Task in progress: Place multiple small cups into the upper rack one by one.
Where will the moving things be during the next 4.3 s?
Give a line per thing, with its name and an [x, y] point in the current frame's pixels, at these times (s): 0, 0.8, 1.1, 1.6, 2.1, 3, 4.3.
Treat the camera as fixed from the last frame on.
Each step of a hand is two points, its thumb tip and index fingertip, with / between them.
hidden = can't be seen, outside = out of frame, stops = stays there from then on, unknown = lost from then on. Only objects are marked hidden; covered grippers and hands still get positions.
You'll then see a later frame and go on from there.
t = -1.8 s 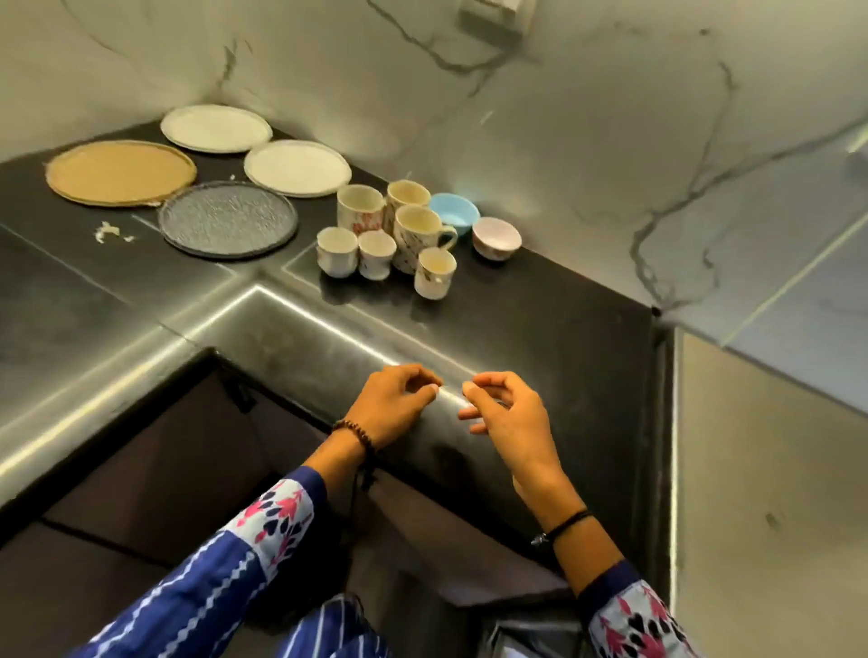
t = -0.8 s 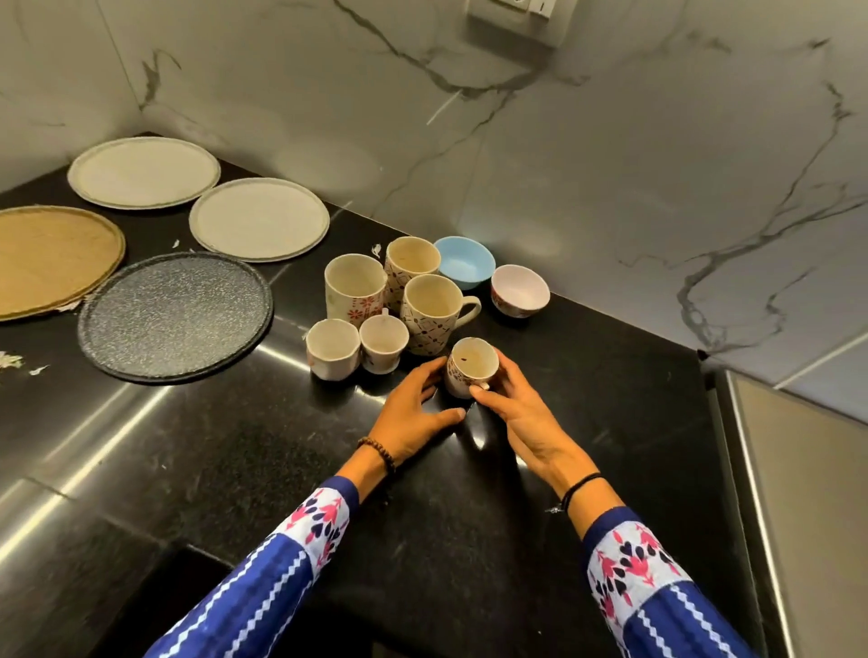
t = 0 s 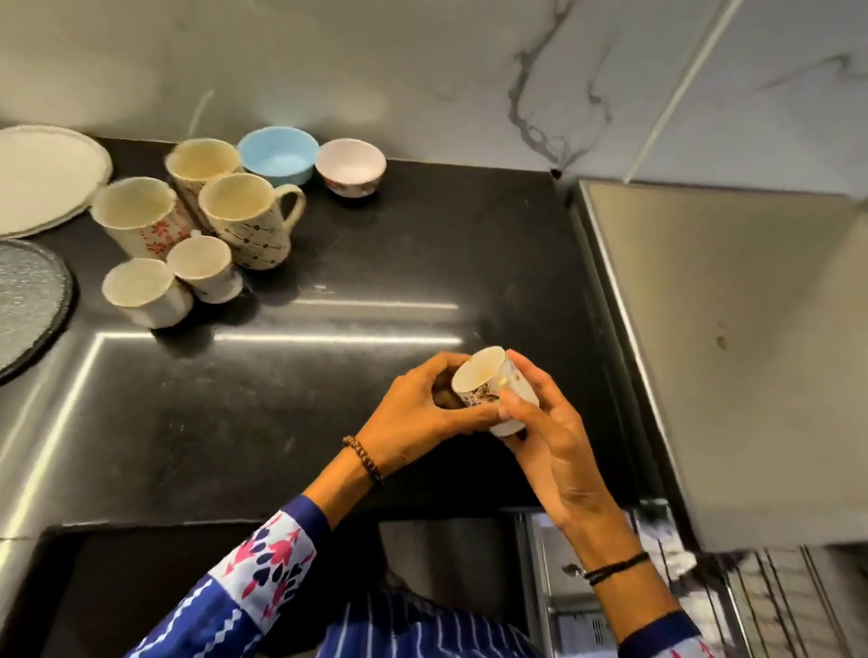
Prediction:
small white cup with dark pattern: [494, 388] outside [810, 622] [738, 523] [723, 520] [724, 525] hidden
left hand: [505, 413]/[488, 366] outside/[825, 638] [772, 647]/[752, 595] [652, 552]/[686, 515] [646, 544]/[677, 514] [651, 549]/[682, 514] [756, 603]/[751, 562]
right hand: [503, 400]/[501, 357] outside/[834, 624] [801, 618]/[795, 586] [719, 525]/[736, 500] [700, 530]/[712, 500] [707, 535]/[712, 500] [750, 597]/[739, 573]

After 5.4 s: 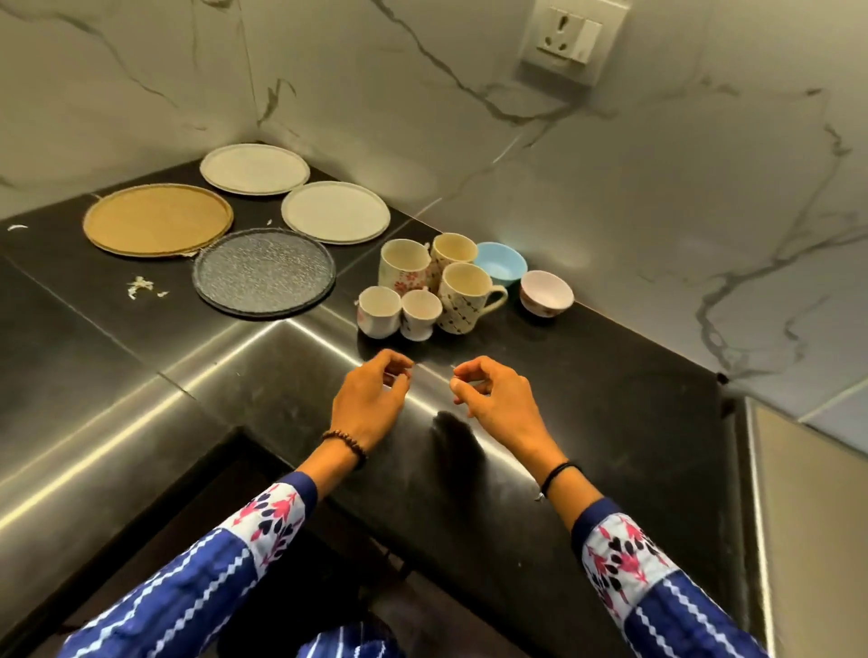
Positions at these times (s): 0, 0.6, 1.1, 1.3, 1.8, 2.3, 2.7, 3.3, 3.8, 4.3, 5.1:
small white faceted cup: [378, 312] [381, 316] [390, 359] [417, 392] [602, 632] outside outside outside outside outside outside
left hand: [406, 377]/[411, 367] [391, 337]/[365, 293] [412, 369]/[381, 336] [442, 408]/[412, 365] outside/[615, 608] outside outside outside outside outside outside
right hand: [455, 383]/[456, 375] [392, 338]/[396, 325] [420, 367]/[415, 358] [453, 403]/[447, 395] outside/[624, 647] outside outside outside outside outside outside

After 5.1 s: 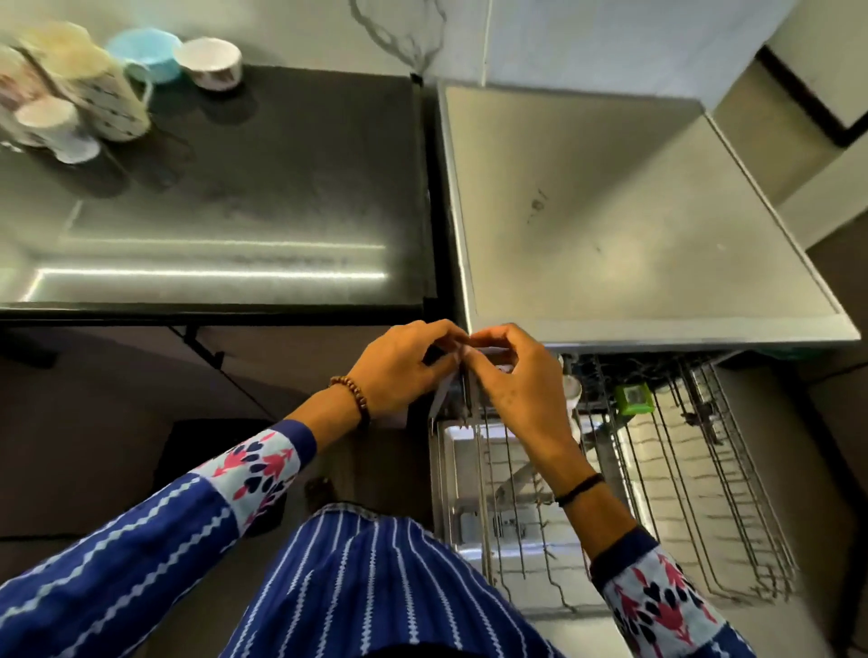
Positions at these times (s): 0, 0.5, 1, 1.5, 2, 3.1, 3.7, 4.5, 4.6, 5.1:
small white cup with blue flowers: [58, 129] [58, 129] [58, 129] [58, 126] [81, 153] [437, 358] [528, 455] [526, 424] stops
left hand: [458, 356]/[465, 338] [319, 240]/[322, 224] [143, 154]/[151, 148] [68, 157]/[33, 119] [99, 161]/[75, 145] [436, 382]/[433, 329] [516, 483]/[514, 431] [494, 472]/[498, 441] [492, 473]/[497, 443] [472, 435]/[478, 422]
right hand: [464, 349]/[474, 338] [316, 232]/[325, 224] [139, 137]/[148, 134] [56, 155]/[66, 116] [105, 169]/[87, 143] [473, 344]/[454, 350] [542, 453]/[542, 451] [524, 436]/[536, 415] [525, 438]/[537, 419] [484, 431]/[494, 419]

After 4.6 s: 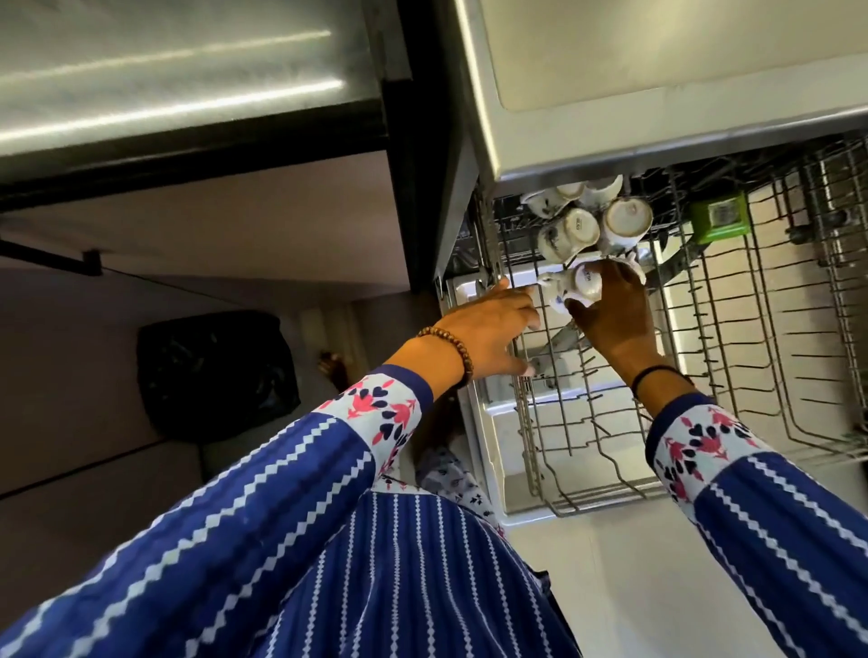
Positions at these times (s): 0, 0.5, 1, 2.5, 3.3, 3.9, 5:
cream mug with dark lattice pattern: outside outside outside outside outside [369, 89] [683, 351]
left hand: [535, 366]/[537, 320] [508, 333]/[514, 308] [201, 212]/[192, 155] outside outside [386, 147]/[362, 101] [537, 387]/[533, 374]
right hand: [571, 301]/[587, 272] [524, 321]/[538, 298] [212, 250]/[214, 218] outside outside [336, 272]/[495, 97] [658, 344]/[707, 340]

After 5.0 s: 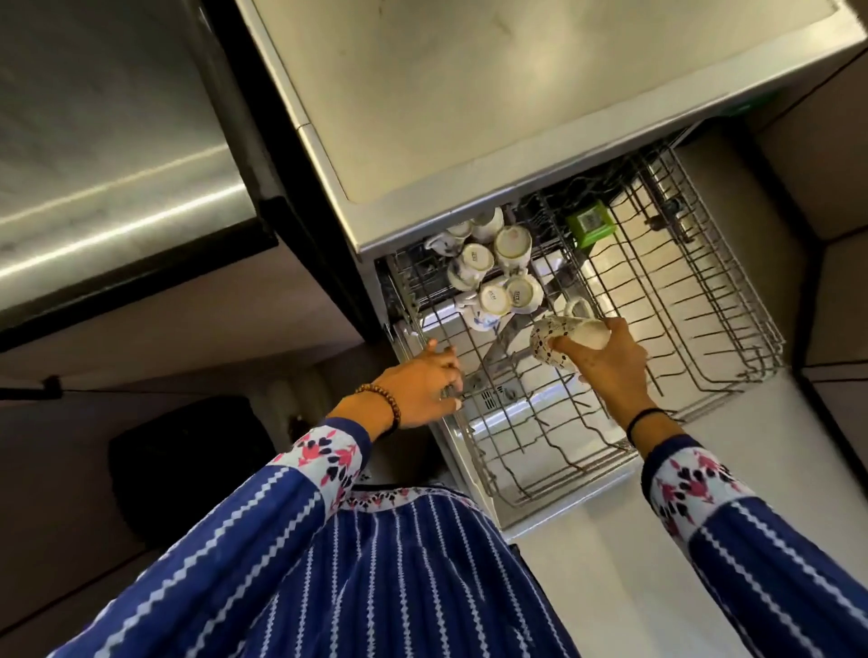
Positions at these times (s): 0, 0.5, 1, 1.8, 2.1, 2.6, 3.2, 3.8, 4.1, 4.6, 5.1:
cream mug with dark lattice pattern: [570, 339] [568, 329] [560, 322] [554, 324] [562, 324] stops
left hand: [462, 399]/[459, 389] [462, 397]/[462, 387] [462, 395]/[464, 385] [465, 388]/[467, 377] [443, 348]/[448, 334] [81, 235]/[75, 206] outside outside outside outside outside
right hand: [550, 339]/[591, 325] [543, 330]/[594, 311] [531, 326]/[580, 299] [534, 344]/[562, 316] [465, 340]/[477, 322] [90, 263]/[85, 242] outside outside outside outside outside

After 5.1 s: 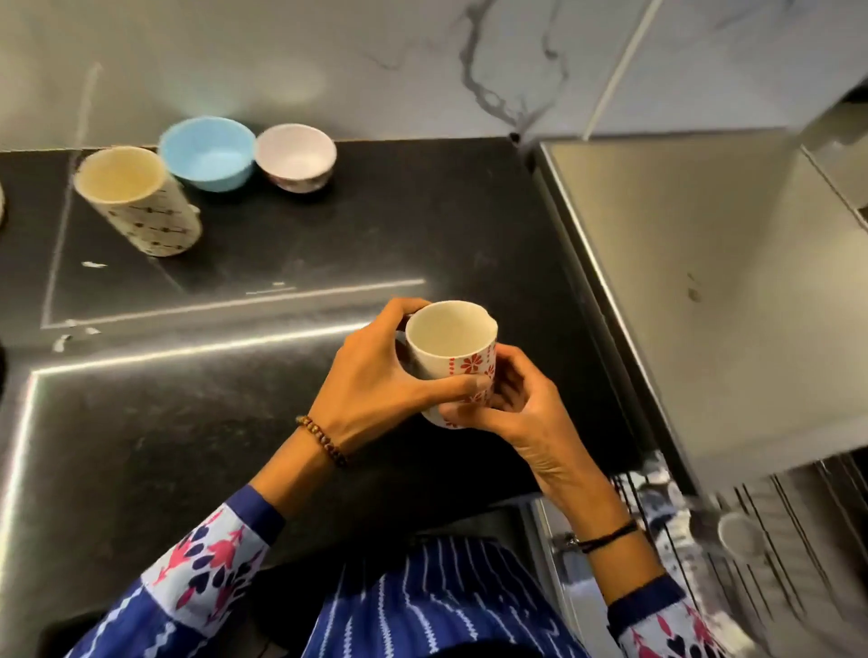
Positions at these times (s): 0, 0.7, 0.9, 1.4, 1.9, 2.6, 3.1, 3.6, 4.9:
white mug with red flowers: [453, 360] [849, 588] outside [785, 625] [728, 570] [730, 576] [771, 617] outside hidden
left hand: [485, 384]/[444, 307] [861, 597]/[781, 515] outside/[825, 567] [746, 627]/[694, 586] [688, 618]/[682, 591] [687, 628]/[687, 593] [732, 574]/[727, 554] [665, 454]/[663, 433] [162, 241]/[138, 251]
right hand: [451, 416]/[474, 350] [822, 618]/[799, 540] outside/[853, 587] [760, 638]/[766, 589] [693, 578]/[723, 546] [703, 578]/[725, 552] [730, 584]/[727, 558] [696, 489]/[695, 463] [203, 224]/[206, 202]

